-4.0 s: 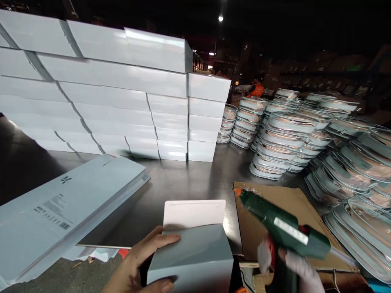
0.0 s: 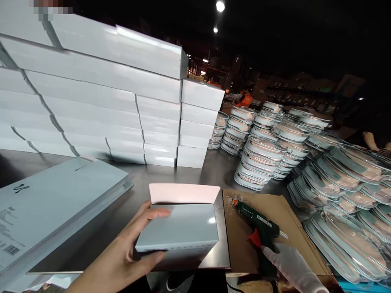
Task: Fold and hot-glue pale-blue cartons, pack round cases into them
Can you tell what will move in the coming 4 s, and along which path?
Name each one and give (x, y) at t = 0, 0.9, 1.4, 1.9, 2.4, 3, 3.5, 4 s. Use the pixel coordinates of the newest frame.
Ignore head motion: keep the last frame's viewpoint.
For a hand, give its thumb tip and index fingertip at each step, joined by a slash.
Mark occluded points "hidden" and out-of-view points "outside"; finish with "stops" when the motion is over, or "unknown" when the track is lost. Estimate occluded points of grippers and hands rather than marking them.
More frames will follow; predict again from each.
green hot glue gun: (260, 224) (259, 225) (258, 227) (259, 228) (261, 240) stops
pale-blue carton: (180, 230) (193, 219) (192, 225) (192, 219) (189, 221) (197, 219) (226, 49) (207, 64)
pale-blue carton: (52, 203) (52, 203) (52, 203) (52, 203) (52, 203) (52, 203) (52, 203) outside
left hand: (159, 245)/(162, 214) (187, 230)/(190, 204) (180, 228)/(182, 205) (177, 232)/(183, 208) (171, 231)/(168, 207) (156, 212)/(164, 197) (83, 210)/(93, 201) (38, 175)/(10, 177)

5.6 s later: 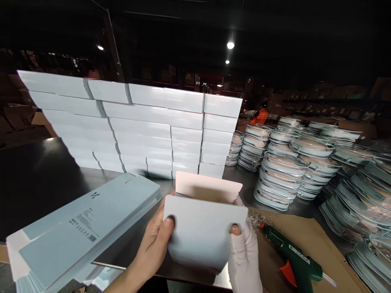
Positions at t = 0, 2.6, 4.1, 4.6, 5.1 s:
pale-blue carton: (205, 228) (201, 292) hidden (203, 251) (206, 243)
round clear case with pale-blue trim: (286, 164) (286, 164) (285, 167) (251, 189) (203, 221)
left hand: (170, 214)/(179, 198) outside/(183, 268) unknown
right hand: (233, 225)/(233, 194) (263, 287)/(265, 240) (263, 156)/(269, 150) unknown

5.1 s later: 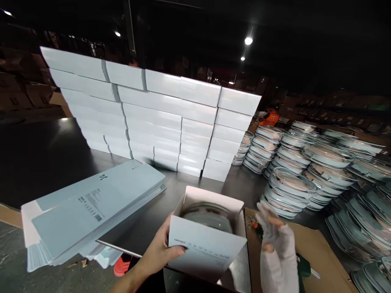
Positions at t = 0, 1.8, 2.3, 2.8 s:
green hot glue gun: (302, 267) (233, 236) (282, 248) (282, 252)
pale-blue carton: (206, 240) (213, 231) (208, 236) (210, 233)
left hand: (187, 247)/(186, 221) (212, 242)/(213, 219) (196, 237)/(199, 215) (193, 247)/(201, 221)
right hand: (264, 239)/(262, 214) (231, 256)/(228, 253) (270, 264)/(261, 267) (285, 260)/(288, 237)

